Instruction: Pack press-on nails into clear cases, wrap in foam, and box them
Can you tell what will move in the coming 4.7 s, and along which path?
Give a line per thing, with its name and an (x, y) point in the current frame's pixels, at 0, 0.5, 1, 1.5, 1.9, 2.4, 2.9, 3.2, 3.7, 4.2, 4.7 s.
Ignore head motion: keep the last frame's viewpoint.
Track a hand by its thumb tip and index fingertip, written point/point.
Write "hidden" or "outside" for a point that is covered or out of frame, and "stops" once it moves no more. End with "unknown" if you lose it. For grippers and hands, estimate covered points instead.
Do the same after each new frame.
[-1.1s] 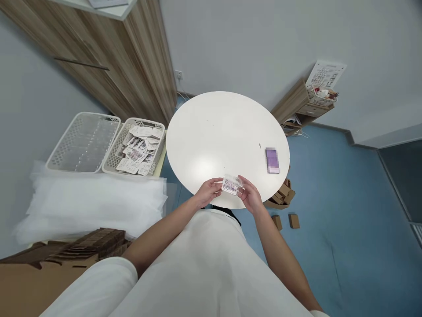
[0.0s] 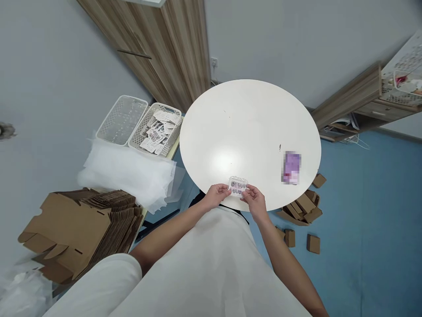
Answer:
clear case of press-on nails: (237, 188) (213, 165) (192, 146) (190, 138) stops
left hand: (232, 191)/(231, 190) (204, 169)/(206, 162) (187, 148)/(187, 142) (187, 141)/(186, 136) (188, 144)/(183, 136) (187, 161)/(185, 154) (183, 201)/(184, 192) (154, 212)/(153, 203) (127, 203)/(137, 199) (128, 199)/(137, 195) (135, 188)/(140, 187)
right hand: (244, 192)/(245, 186) (215, 171)/(222, 165) (191, 151)/(201, 144) (188, 142)/(193, 138) (189, 146)/(199, 139) (200, 171)/(204, 166) (196, 192)/(196, 186) (167, 193)/(168, 185) (145, 179)/(150, 175) (135, 175)/(144, 173) (140, 184)/(149, 173)

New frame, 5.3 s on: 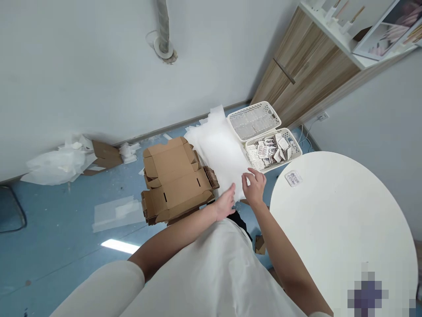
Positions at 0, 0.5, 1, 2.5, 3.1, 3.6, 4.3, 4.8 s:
clear case of press-on nails: (293, 178) (293, 178) (293, 178) (293, 178) (293, 178) (291, 179) (301, 198) (308, 248)
white foam sheet: (222, 157) (232, 168) (259, 207) (309, 236) stops
left hand: (231, 184)/(236, 191) (236, 189)/(235, 175) (254, 205)/(247, 192) (305, 243)/(311, 233) (301, 244)/(307, 230) (285, 180)/(288, 169) (294, 200)/(300, 191) (304, 253)/(312, 247)
right hand: (245, 178)/(242, 176) (275, 199)/(260, 191) (294, 228)/(291, 216) (318, 271)/(325, 263) (325, 265)/(335, 261) (293, 198)/(299, 192) (304, 211)/(311, 205) (318, 277)/(324, 265)

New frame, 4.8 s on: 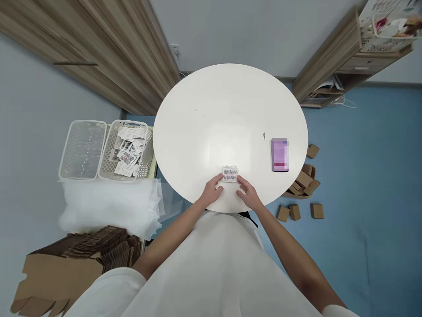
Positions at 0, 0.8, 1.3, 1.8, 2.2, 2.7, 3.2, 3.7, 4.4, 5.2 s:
white foam sheet: (231, 158) (227, 164) (229, 165) (229, 165) (228, 169) (227, 181) (228, 175) (228, 173) (228, 175) (227, 167)
left hand: (220, 187)/(224, 174) (220, 202)/(220, 190) (212, 190)/(216, 190) (212, 176)/(214, 172) (219, 182)/(225, 179) (220, 203)/(223, 195) (220, 183)/(221, 182) (212, 177)/(209, 181) (222, 193)/(227, 180) (213, 168)/(210, 165)
right hand: (237, 191)/(238, 176) (232, 195)/(230, 196) (243, 195)/(240, 192) (245, 181)/(245, 177) (235, 185)/(231, 180) (230, 203)/(230, 197) (235, 183)/(235, 179) (244, 178)/(241, 175) (232, 195)/(231, 186) (245, 172)/(243, 166)

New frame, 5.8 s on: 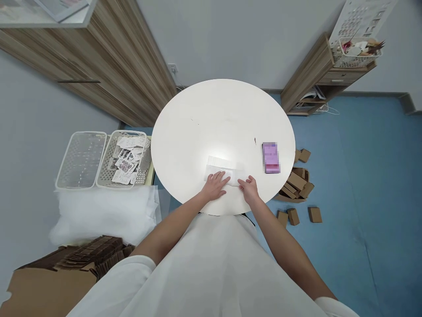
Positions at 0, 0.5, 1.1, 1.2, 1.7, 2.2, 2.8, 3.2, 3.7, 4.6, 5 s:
white foam sheet: (226, 173) (219, 169) (217, 171) (216, 171) (214, 177) (220, 173) (221, 174) (222, 176) (221, 183) (221, 178) (211, 174)
left hand: (226, 192)/(230, 179) (227, 191)/(228, 171) (213, 184)/(203, 172) (209, 182)/(198, 173) (209, 185)/(206, 185) (221, 187)/(223, 185) (221, 188)/(222, 178) (222, 193)/(223, 176) (218, 192)/(219, 188) (214, 181)/(208, 179) (205, 177)/(205, 172)
right hand: (240, 180)/(249, 175) (230, 174)/(227, 175) (226, 183)/(226, 170) (226, 183)/(226, 169) (224, 189)/(222, 175) (224, 187)/(222, 175) (226, 183)/(225, 173) (226, 189)/(220, 175) (225, 192)/(223, 190) (232, 182)/(232, 176) (215, 182)/(217, 174)

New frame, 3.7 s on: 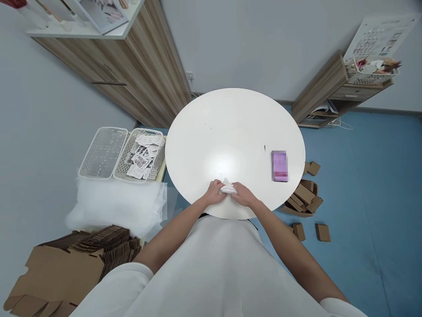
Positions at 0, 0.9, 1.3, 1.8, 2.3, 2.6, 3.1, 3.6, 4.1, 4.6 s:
white foam sheet: (228, 187) (229, 181) (220, 177) (180, 157) (175, 150) stops
flat brown cardboard box blank: (56, 277) (56, 277) (56, 277) (56, 277) (56, 277) (56, 277) (56, 277) (56, 277) (56, 277) (72, 279)
left hand: (226, 195)/(227, 191) (222, 183)/(216, 181) (213, 179)/(213, 174) (171, 161)/(172, 158) (170, 157)/(168, 151) (172, 159)/(163, 151) (170, 189)/(168, 181) (147, 226)/(149, 220) (92, 281)/(94, 270) (91, 300)/(88, 290)
right hand: (232, 195)/(230, 193) (239, 186)/(240, 180) (223, 185)/(225, 177) (184, 163)/(184, 157) (178, 159)/(178, 151) (177, 160)/(180, 150) (195, 182)/(197, 179) (169, 206)/(172, 201) (120, 251)/(115, 243) (95, 254)/(84, 251)

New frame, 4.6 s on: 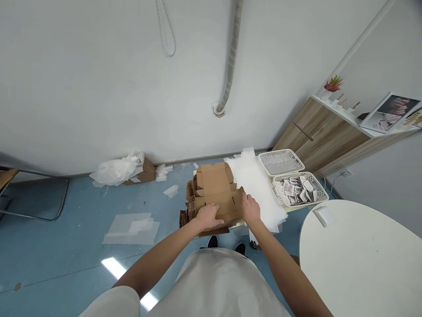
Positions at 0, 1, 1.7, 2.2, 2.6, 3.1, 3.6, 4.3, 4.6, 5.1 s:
flat brown cardboard box blank: (218, 194) (218, 195) (221, 195) (248, 202) (334, 243) outside outside (376, 316) stops
left hand: (224, 223)/(220, 212) (220, 212)/(218, 216) (221, 218)/(222, 223) (228, 211)/(215, 191) (291, 242)/(287, 233) (341, 283)/(339, 279) (342, 279)/(339, 270) (337, 304)/(357, 299) (350, 308)/(372, 296) (345, 304)/(377, 305)
right hand: (245, 205)/(243, 196) (232, 225)/(231, 222) (248, 200)/(248, 196) (282, 211)/(279, 202) (412, 312)/(394, 289) outside outside outside outside outside

